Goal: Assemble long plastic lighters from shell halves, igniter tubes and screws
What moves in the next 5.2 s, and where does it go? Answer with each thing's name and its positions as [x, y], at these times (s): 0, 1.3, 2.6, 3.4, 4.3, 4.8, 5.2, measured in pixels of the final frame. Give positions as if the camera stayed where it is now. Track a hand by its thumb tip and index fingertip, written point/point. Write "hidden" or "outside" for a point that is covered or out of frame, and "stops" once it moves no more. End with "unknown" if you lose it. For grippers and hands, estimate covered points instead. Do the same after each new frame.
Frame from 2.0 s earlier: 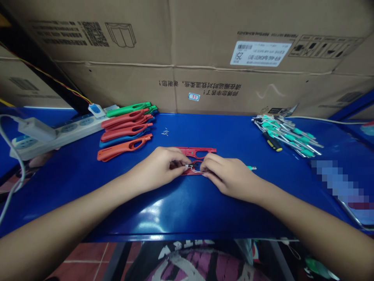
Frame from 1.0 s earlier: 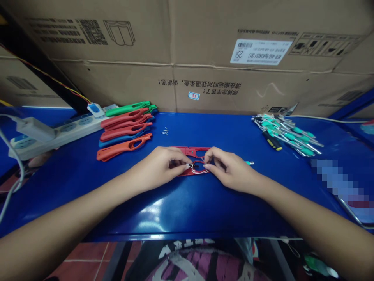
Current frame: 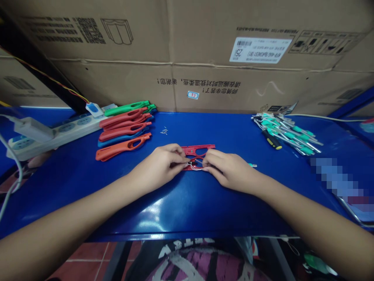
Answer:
red lighter shell half with wiring: [191, 166] [190, 167] [192, 178] [195, 177] [192, 173] [196, 170] [196, 170]
left hand: [186, 164]/[193, 165] [188, 164]/[193, 166] [193, 175]/[193, 177] [193, 182]/[196, 179] [189, 176]/[191, 173] [188, 175]/[199, 173] [187, 175]/[200, 173]
right hand: [206, 168]/[205, 170] [205, 167]/[205, 169] [204, 172]/[205, 173] [208, 170]/[209, 174] [213, 171]/[210, 172] [213, 172]/[213, 175] [214, 175]/[213, 172]

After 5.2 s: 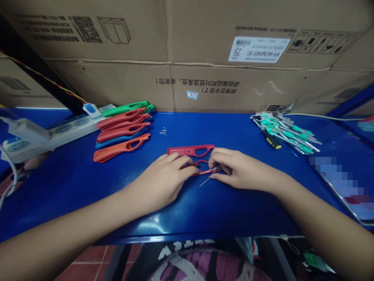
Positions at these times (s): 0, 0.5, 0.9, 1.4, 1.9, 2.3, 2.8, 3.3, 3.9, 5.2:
green plastic trigger: hidden hidden hidden hidden [259, 123] [228, 143] [223, 142] [201, 166] [199, 168] [201, 171]
left hand: [187, 176]/[200, 173] [188, 177]/[200, 173] [187, 176]/[199, 172] [188, 175]/[200, 169] [186, 171]/[197, 158] [185, 169]/[197, 161] [185, 170]/[197, 161] [185, 173]/[195, 167] [185, 176]/[195, 169] [186, 176]/[195, 172]
right hand: [213, 175]/[213, 172] [213, 176]/[213, 174] [210, 173]/[211, 173] [255, 127]/[252, 116] [259, 123]/[256, 123] [232, 139]/[228, 137] [226, 146]/[228, 147] [208, 167]/[209, 168] [208, 171]/[207, 173] [208, 175]/[205, 174]

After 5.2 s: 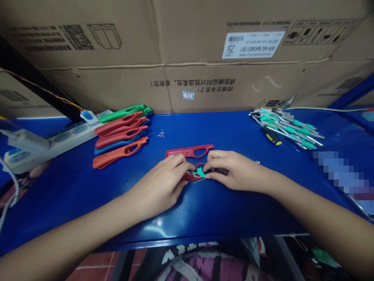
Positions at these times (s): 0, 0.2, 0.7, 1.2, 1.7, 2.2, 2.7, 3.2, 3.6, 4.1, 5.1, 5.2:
red lighter shell half with wiring: [190, 176] [190, 175] [189, 177] [190, 174] [189, 174] [189, 174] [191, 174] [193, 172] [192, 171] [195, 167] stops
green plastic trigger: [200, 173] [200, 172] [200, 174] [200, 174] [201, 176] [200, 172] [201, 170] [202, 168] [202, 168] [204, 164] stops
left hand: [185, 178]/[195, 174] [185, 179]/[195, 174] [197, 184]/[201, 168] [199, 176]/[197, 176] [199, 174]/[196, 177] [197, 177]/[200, 169] [190, 171]/[195, 170] [190, 170]/[197, 165] [185, 179]/[196, 164] [188, 173]/[197, 163] [190, 171]/[198, 159] [195, 166]/[200, 156]
right hand: [207, 176]/[205, 176] [207, 177]/[205, 173] [207, 177]/[200, 168] [205, 178]/[199, 171] [205, 178]/[199, 171] [206, 176]/[199, 168] [208, 175]/[199, 166] [215, 156]/[206, 149] [258, 125]/[256, 120] [266, 125]/[271, 120] [273, 121]/[275, 117] unknown

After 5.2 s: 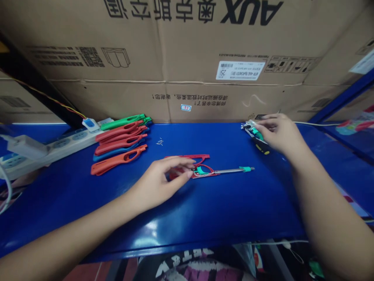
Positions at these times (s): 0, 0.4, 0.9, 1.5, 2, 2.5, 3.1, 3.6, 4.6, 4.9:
red lighter shell half with wiring: [192, 173] [191, 172] [191, 172] [186, 176] [185, 176] [189, 176] hidden hidden hidden hidden
small white piezo igniter: hidden [193, 171] [180, 168] [170, 164] [177, 167] [184, 170] [188, 178] [192, 177] stops
left hand: [192, 173]/[196, 163] [197, 169]/[202, 162] [186, 157]/[187, 161] [176, 157]/[174, 172] [183, 159]/[171, 173] [184, 164]/[184, 182] [191, 182]/[192, 189] [191, 180]/[197, 182] [201, 188]/[193, 172] [201, 187]/[193, 174]

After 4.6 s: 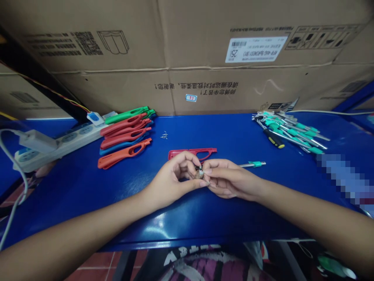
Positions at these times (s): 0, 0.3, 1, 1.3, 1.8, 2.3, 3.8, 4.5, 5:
red lighter shell half with wiring: hidden hidden [186, 176] [186, 176] [186, 176] [186, 176] [193, 169] [196, 169] [200, 168]
small white piezo igniter: [200, 173] [200, 173] [204, 175] [204, 177] [204, 175] [203, 172] [193, 159] [195, 161] [198, 166]
left hand: [208, 184]/[200, 167] [208, 184]/[199, 170] [205, 181]/[201, 179] [206, 181]/[202, 179] [204, 180]/[202, 176] [203, 176]/[205, 171] [196, 156]/[195, 163] [199, 166]/[200, 160] [201, 171]/[203, 166]
right hand: [205, 172]/[210, 178] [205, 171]/[210, 177] [206, 170]/[210, 179] [208, 171]/[213, 181] [208, 171]/[210, 181] [207, 170]/[210, 179] [210, 176]/[208, 173] [206, 166]/[210, 165] [206, 166]/[208, 168]

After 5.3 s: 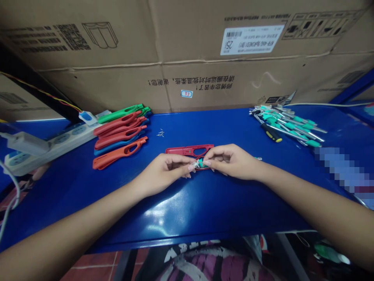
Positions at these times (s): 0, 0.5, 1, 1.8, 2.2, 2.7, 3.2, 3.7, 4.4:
left hand: [198, 169]/[201, 163] [197, 171]/[202, 165] [197, 172]/[203, 166] [197, 173]/[205, 166] [198, 173]/[204, 168] [199, 174]/[203, 170] [200, 173]/[203, 169] [196, 169]/[195, 161] [189, 168]/[189, 166]

